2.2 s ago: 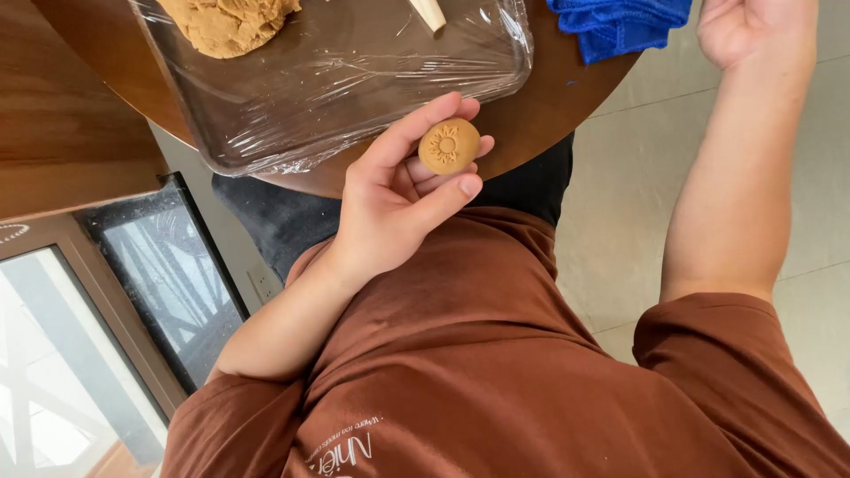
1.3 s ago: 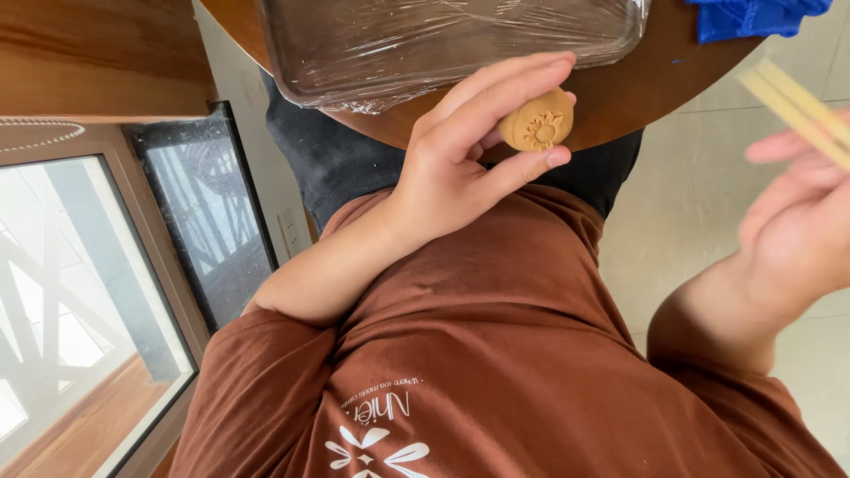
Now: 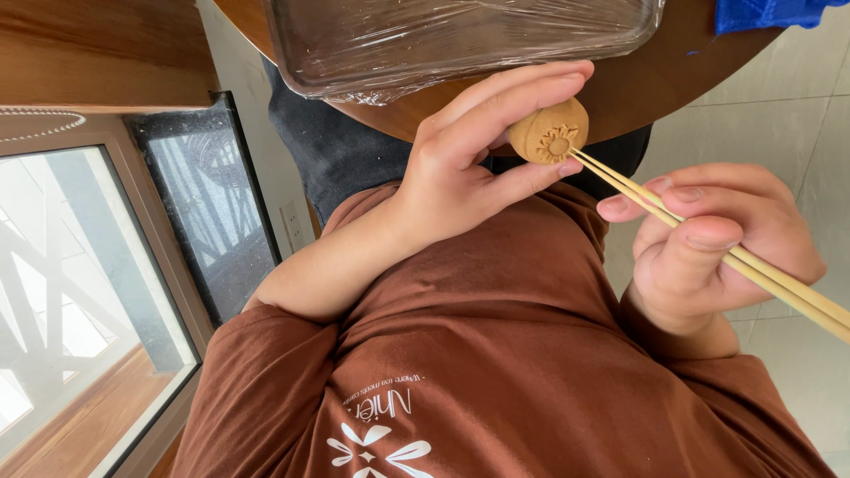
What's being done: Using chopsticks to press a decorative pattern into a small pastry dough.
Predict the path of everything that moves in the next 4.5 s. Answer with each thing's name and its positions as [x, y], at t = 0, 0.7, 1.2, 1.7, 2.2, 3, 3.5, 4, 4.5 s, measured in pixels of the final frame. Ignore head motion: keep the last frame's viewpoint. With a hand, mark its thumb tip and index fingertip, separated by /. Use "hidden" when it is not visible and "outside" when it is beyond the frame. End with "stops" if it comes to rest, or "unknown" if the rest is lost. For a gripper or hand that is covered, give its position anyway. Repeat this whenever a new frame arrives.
small brown dough ball with flower pattern: [551, 131] [538, 130] [545, 124] [544, 125] [543, 128] [542, 131] [544, 137] [545, 144] [547, 149]
pair of bamboo chopsticks: [717, 243] [717, 234] [724, 206] [720, 202] [718, 203] [716, 203] [716, 202] [719, 204] [722, 200]
left hand: [581, 165]/[574, 83] [575, 167]/[551, 101] [576, 147]/[572, 77] [577, 149]/[573, 76] [578, 151]/[572, 82] [579, 154]/[571, 85] [580, 161]/[572, 92] [585, 167]/[577, 101] [587, 175]/[579, 109]
right hand: [717, 222]/[676, 201] [732, 225]/[684, 192] [736, 169]/[687, 173] [727, 157]/[680, 167] [723, 156]/[680, 165] [722, 160]/[677, 166] [730, 160]/[681, 171] [738, 162]/[686, 176] [739, 159]/[688, 175]

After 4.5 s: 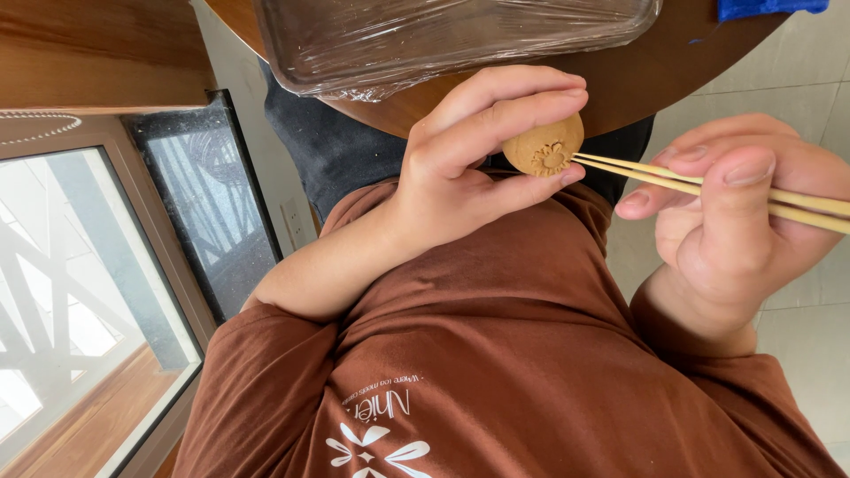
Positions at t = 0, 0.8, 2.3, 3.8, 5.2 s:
small brown dough ball with flower pattern: [545, 143] [545, 146] [540, 98] [540, 106] [543, 116]
pair of bamboo chopsticks: [726, 193] [728, 195] [798, 161] [729, 215] [693, 222]
left hand: [586, 169]/[577, 101] [584, 174]/[576, 100] [552, 140]/[559, 57] [571, 143]/[566, 59] [575, 146]/[570, 77]
right hand: [743, 150]/[691, 168] [746, 157]/[684, 176] outside/[807, 127] [727, 191]/[674, 169] [692, 202]/[653, 175]

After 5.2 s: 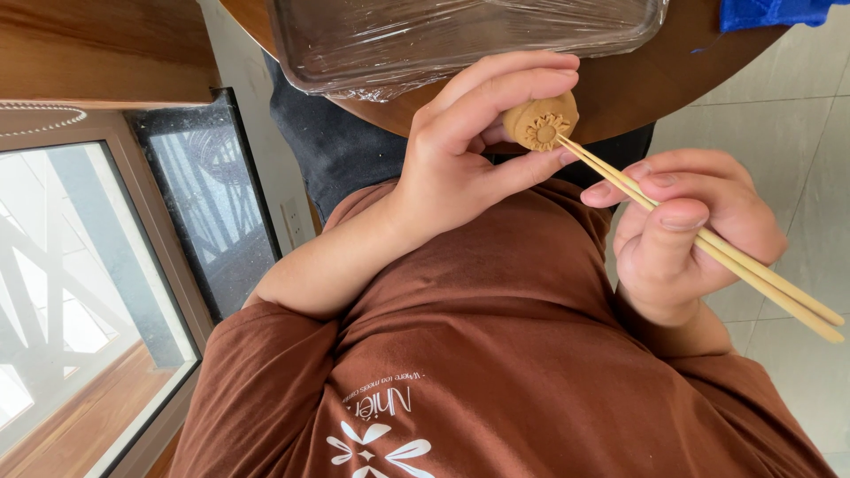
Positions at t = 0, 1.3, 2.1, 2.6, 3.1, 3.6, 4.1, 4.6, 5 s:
small brown dough ball with flower pattern: [542, 121] [549, 136] [668, 312] [493, 79] [494, 70] [613, 201] [628, 205] [488, 56] [509, 63]
pair of bamboo chopsticks: [685, 227] [764, 178] [670, 179] outside outside [707, 73] [699, 84] outside outside
left hand: [573, 151]/[569, 84] [573, 160]/[572, 98] [639, 333]/[721, 282] [526, 127]/[505, 30] [520, 103]/[509, 27] [632, 226]/[664, 167] [640, 248]/[679, 177] [518, 96]/[499, 17] [521, 102]/[518, 17]
right hand: [685, 207]/[647, 181] [705, 122]/[666, 142] [585, 169]/[556, 180] outside/[650, 13] outside [573, 19]/[598, 46] [562, 36]/[600, 64] outside outside

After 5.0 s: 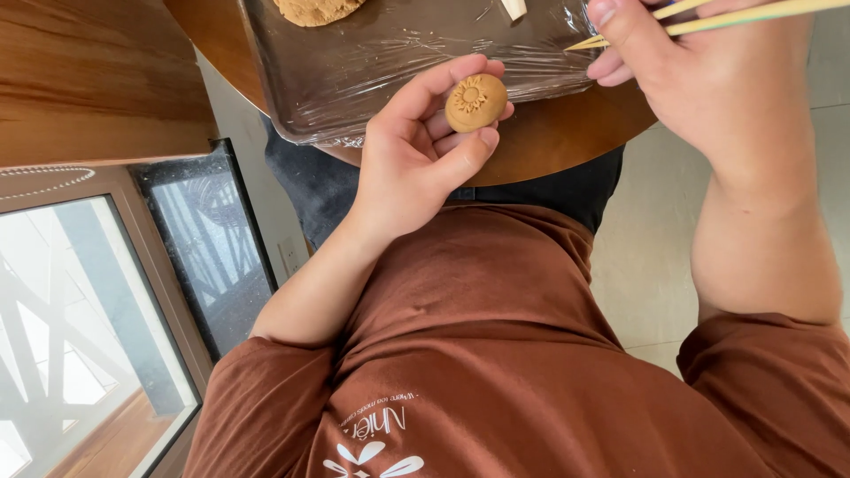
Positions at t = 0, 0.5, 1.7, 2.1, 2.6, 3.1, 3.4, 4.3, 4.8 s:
small brown dough ball with flower pattern: [475, 102] [475, 103] [510, 143] [511, 144] [510, 143] [511, 144] [512, 144] stops
pair of bamboo chopsticks: [684, 20] [707, 36] [682, 170] [683, 170] [683, 174] [680, 173] [679, 173] [685, 172] [687, 176]
left hand: [490, 135]/[480, 64] [496, 141]/[474, 70] [514, 153]/[517, 112] [512, 152]/[515, 113] [509, 150]/[515, 113] [510, 152]/[513, 114] [511, 150]/[515, 115] [515, 154]/[518, 118] [515, 156]/[518, 121]
right hand: outside/[606, 26] outside/[633, 26] [697, 130]/[660, 148] [697, 130]/[663, 147] [697, 134]/[660, 153] [694, 133]/[658, 149] [692, 131]/[658, 148] [702, 132]/[668, 146] [707, 134]/[671, 152]

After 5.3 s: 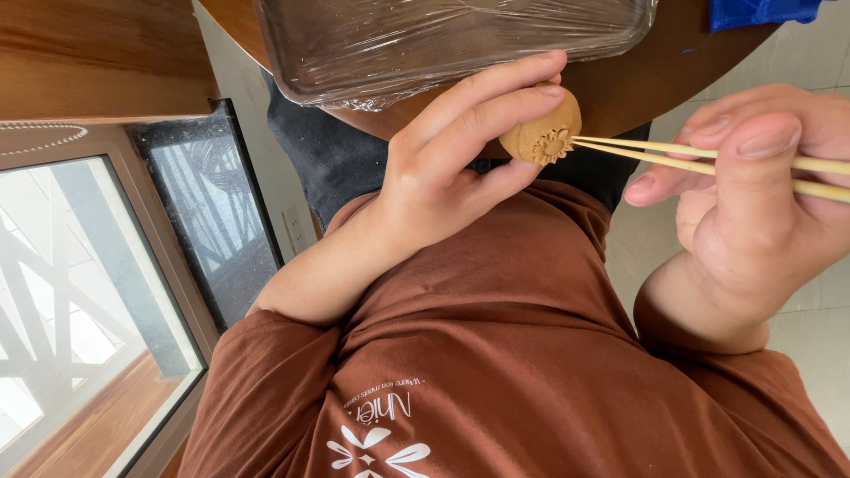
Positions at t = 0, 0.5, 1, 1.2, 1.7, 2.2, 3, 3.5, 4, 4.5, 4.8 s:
small brown dough ball with flower pattern: [543, 131] [545, 135] [546, 139] [546, 141] [547, 141] [548, 138] [544, 136] [543, 136] [517, 108] [530, 114] [537, 113]
pair of bamboo chopsticks: [744, 166] [745, 169] [744, 172] [744, 171] [748, 169] [750, 171] [748, 173] [745, 173] outside outside outside
left hand: [539, 134]/[554, 97] [540, 138]/[555, 103] [544, 142]/[559, 107] [547, 145]/[560, 108] [549, 147]/[562, 106] [552, 145]/[560, 104] [551, 143]/[555, 102] [549, 146]/[553, 101] [534, 153]/[523, 72] [544, 158]/[538, 79] [550, 158]/[545, 79]
right hand: [776, 122]/[720, 138] [777, 123]/[716, 144] [769, 126]/[707, 150] [766, 124]/[707, 150] [780, 118]/[716, 152] [785, 124]/[719, 153] [794, 126]/[728, 154] [787, 126]/[721, 150] outside outside outside

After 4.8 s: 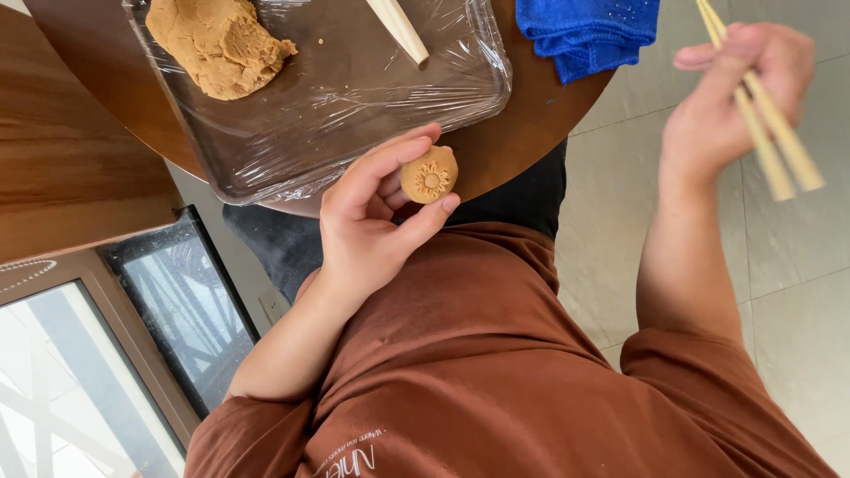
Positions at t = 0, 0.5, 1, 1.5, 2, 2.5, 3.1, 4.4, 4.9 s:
small brown dough ball with flower pattern: [429, 174] [407, 152] [433, 168] [435, 184] [438, 187] [438, 187] [439, 187] [429, 186] [428, 186]
pair of bamboo chopsticks: [748, 90] [689, 146] [645, 151] [594, 208] [584, 210] [581, 209] [582, 206] [588, 193] [584, 193]
left hand: [452, 206]/[426, 149] [425, 180]/[404, 119] [450, 204]/[427, 132] [466, 212]/[437, 149] [468, 210]/[440, 146] [468, 211]/[440, 147] [468, 211]/[441, 149] [460, 193]/[430, 156] [459, 193]/[429, 156]
right hand: [747, 32]/[708, 48] [685, 102]/[661, 113] [682, 119]/[637, 130] [612, 190]/[585, 188] [592, 192]/[568, 192] [585, 193]/[566, 193] [583, 188]/[564, 192] [580, 162]/[568, 174] [573, 159]/[561, 178]

